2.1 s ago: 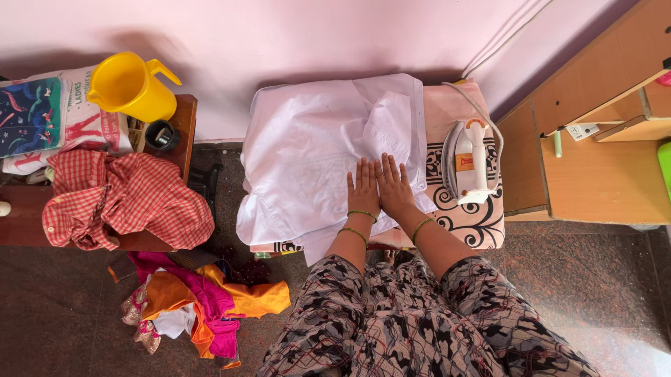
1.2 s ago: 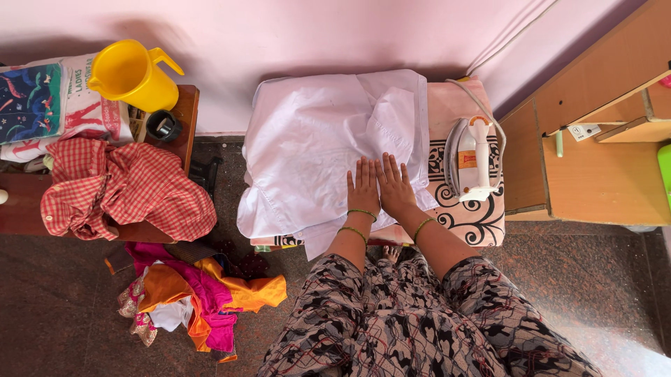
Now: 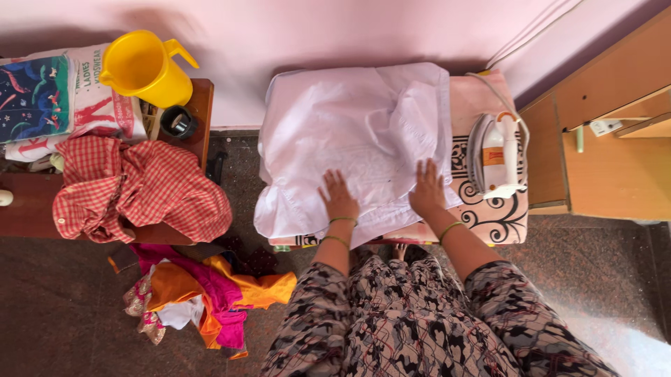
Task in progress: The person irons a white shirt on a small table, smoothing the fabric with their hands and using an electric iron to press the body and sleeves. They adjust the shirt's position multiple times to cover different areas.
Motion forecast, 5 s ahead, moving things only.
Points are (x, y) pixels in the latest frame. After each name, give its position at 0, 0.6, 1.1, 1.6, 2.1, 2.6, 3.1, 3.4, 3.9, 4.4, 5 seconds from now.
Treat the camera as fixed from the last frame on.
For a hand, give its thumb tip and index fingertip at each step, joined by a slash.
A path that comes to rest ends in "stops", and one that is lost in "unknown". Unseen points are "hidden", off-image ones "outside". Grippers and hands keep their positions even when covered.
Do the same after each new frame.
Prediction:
white shirt: (354, 150) (365, 146) (382, 138) (384, 132) (389, 107) (505, 120) (458, 96) (412, 131) (386, 124) (395, 110) (407, 124)
left hand: (354, 198)/(335, 169) (339, 230)/(338, 208) (367, 219)/(362, 200) (345, 217)/(344, 197) (321, 199)/(323, 186) (444, 234)/(457, 205) (380, 176)/(384, 189) (351, 208)/(345, 210) (342, 214)/(338, 215) (329, 193)/(326, 187) (336, 162)/(332, 154)
right hand: (413, 192)/(422, 160) (434, 164)/(455, 151) (436, 161)/(437, 152) (448, 145)/(463, 118) (490, 113)/(508, 81) (547, 48)/(577, 15) (410, 6)/outside (354, 50)/(365, 29) (311, 65)/(319, 42) (414, 143)/(414, 140) (432, 204)/(424, 192)

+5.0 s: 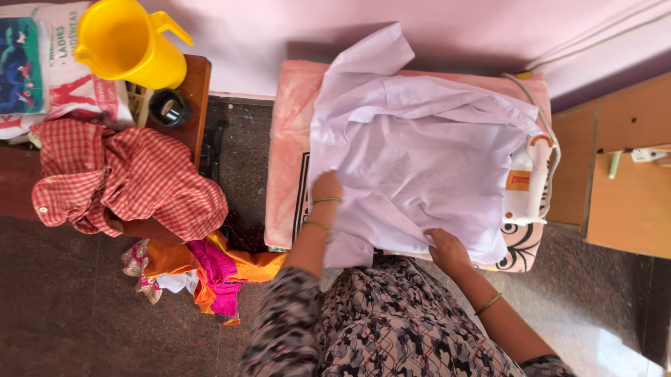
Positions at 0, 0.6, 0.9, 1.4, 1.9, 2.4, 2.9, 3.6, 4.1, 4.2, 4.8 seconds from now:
white shirt: (419, 162) (413, 175) (412, 175) (409, 167) (411, 161) (398, 144) (415, 125) (424, 156) (421, 161) (418, 159) (414, 162)
white and orange electric iron: (527, 180) (527, 180) (527, 180) (545, 185) (561, 182) (537, 162) (386, 139) (369, 152) stops
left hand: (337, 178)/(333, 167) (288, 201)/(262, 179) (313, 201)/(313, 185) (339, 182)/(335, 185) (339, 126)/(340, 108) (303, 82)/(286, 62) (306, 122)/(293, 95) (317, 211)/(295, 213) (360, 251)/(344, 243) (358, 253)/(337, 250) (338, 254)/(330, 253)
right hand: (431, 245)/(425, 231) (423, 244)/(422, 232) (541, 192)/(583, 185) (514, 173)/(520, 170) (549, 178)/(554, 181) (532, 185)/(538, 186) (381, 145)/(383, 147) (451, 138)/(457, 128) (488, 232)/(491, 228) (486, 241)/(482, 233) (503, 234)/(521, 235)

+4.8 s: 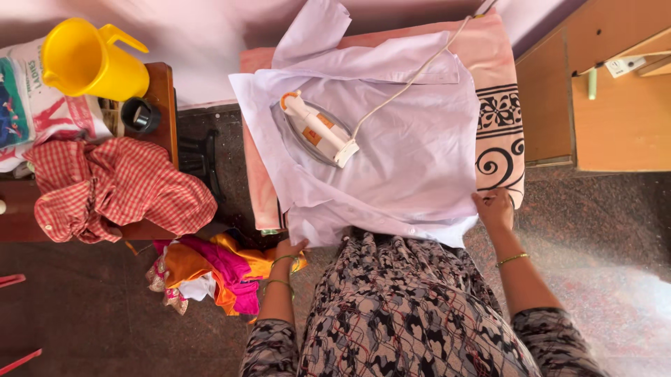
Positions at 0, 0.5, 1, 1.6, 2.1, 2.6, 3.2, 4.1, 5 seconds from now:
white shirt: (372, 136) (388, 138) (373, 138) (359, 151) (362, 153) (360, 146) (376, 137) (369, 138) (347, 136)
left hand: (312, 237)/(305, 238) (311, 212)/(308, 214) (297, 219)/(286, 208) (289, 197)/(259, 183) (288, 192)/(273, 187) (258, 190)/(242, 184) (305, 188)/(305, 191) (262, 191)/(268, 187) (255, 193)/(225, 173)
right hand: (471, 196)/(491, 194) (458, 244)/(486, 234) (442, 229)/(467, 217) (445, 224)/(460, 219) (440, 220)/(454, 222) (447, 226)/(466, 223) (437, 236)/(452, 236) (441, 241)/(460, 209) (456, 188)/(478, 186)

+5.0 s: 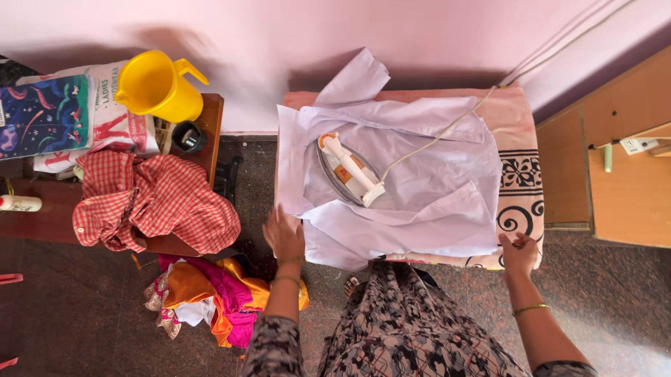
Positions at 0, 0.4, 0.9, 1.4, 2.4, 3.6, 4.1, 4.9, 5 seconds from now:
white shirt: (393, 176) (381, 177) (366, 185) (357, 193) (370, 190) (387, 181) (388, 150) (373, 147) (372, 144)
white and orange electric iron: (349, 169) (349, 169) (349, 169) (349, 169) (349, 169) (412, 203) (343, 135) (313, 108) (306, 97)
left hand: (302, 226)/(278, 205) (306, 249)/(283, 240) (284, 259)/(260, 250) (332, 235)/(316, 215) (322, 239)/(312, 218) (326, 164)/(314, 136) (305, 86)/(298, 88) (295, 72)/(290, 76) (290, 69)/(290, 73)
right hand: (498, 230)/(519, 229) (452, 241)/(470, 234) (444, 251)/(453, 240) (427, 234)/(438, 206) (343, 191)/(349, 176) (409, 211)/(424, 208) (342, 140)/(357, 149) (314, 111)/(331, 124) (306, 94)/(322, 108)

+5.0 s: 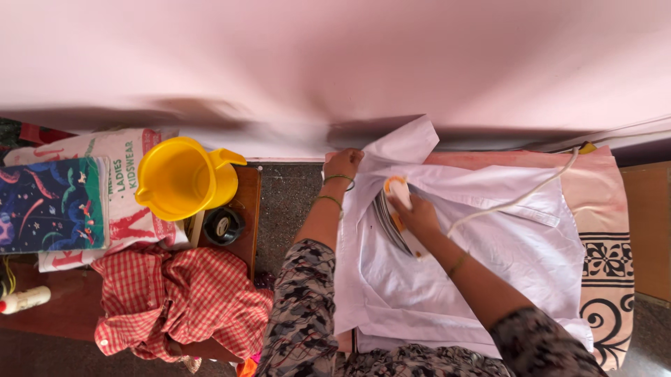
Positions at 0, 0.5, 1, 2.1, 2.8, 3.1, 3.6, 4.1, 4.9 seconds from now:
white shirt: (456, 253) (455, 257) (457, 254) (458, 258) (449, 267) (450, 268) (452, 265) stops
white and orange electric iron: (401, 215) (431, 270) (404, 250) (495, 332) (396, 303) (417, 320) (438, 341) (419, 346) (412, 373)
left hand: (363, 155)/(358, 154) (359, 178)/(349, 180) (352, 179)/(344, 181) (363, 323)/(339, 321) (335, 319)/(330, 324) (336, 320)/(329, 325) (338, 320)/(332, 326) stops
right hand: (390, 198)/(402, 209) (421, 261)/(432, 271) (390, 241)/(406, 253) (480, 333)/(496, 330) (374, 272)/(394, 279) (405, 308)/(420, 301) (422, 337)/(432, 315) (409, 340)/(417, 321) outside/(419, 356)

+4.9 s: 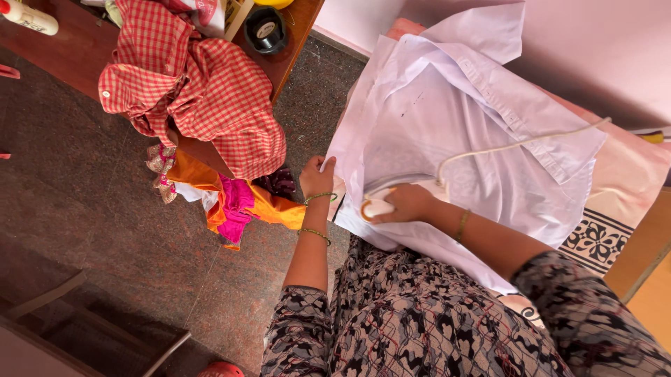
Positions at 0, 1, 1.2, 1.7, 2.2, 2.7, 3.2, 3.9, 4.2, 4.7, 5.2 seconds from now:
white shirt: (456, 152) (452, 161) (449, 165) (454, 159) (452, 159) (458, 160) (455, 158) (447, 153) (441, 159) (437, 160) (433, 152)
white and orange electric iron: (401, 201) (493, 240) (458, 226) (391, 159) (423, 204) (402, 198) (399, 182) (406, 179) (447, 213) (426, 181) (432, 172)
left hand: (333, 158)/(327, 163) (329, 166)/(319, 166) (338, 172)/(315, 153) (338, 184)/(314, 179) (347, 193)/(344, 197) (338, 185)/(331, 182) (336, 184)/(333, 183) (346, 206)/(333, 189) (345, 209)/(331, 189) (351, 209)/(326, 180) (357, 199)/(331, 168)
right hand: (375, 224)/(395, 214) (484, 259)/(493, 254) (449, 240)/(460, 238) (381, 151)/(397, 162) (410, 218)/(419, 212) (388, 212)/(400, 209) (388, 182)/(406, 194) (399, 178)/(410, 191) (444, 213)/(455, 215) (432, 175)/(437, 186) (564, 149)/(580, 125)

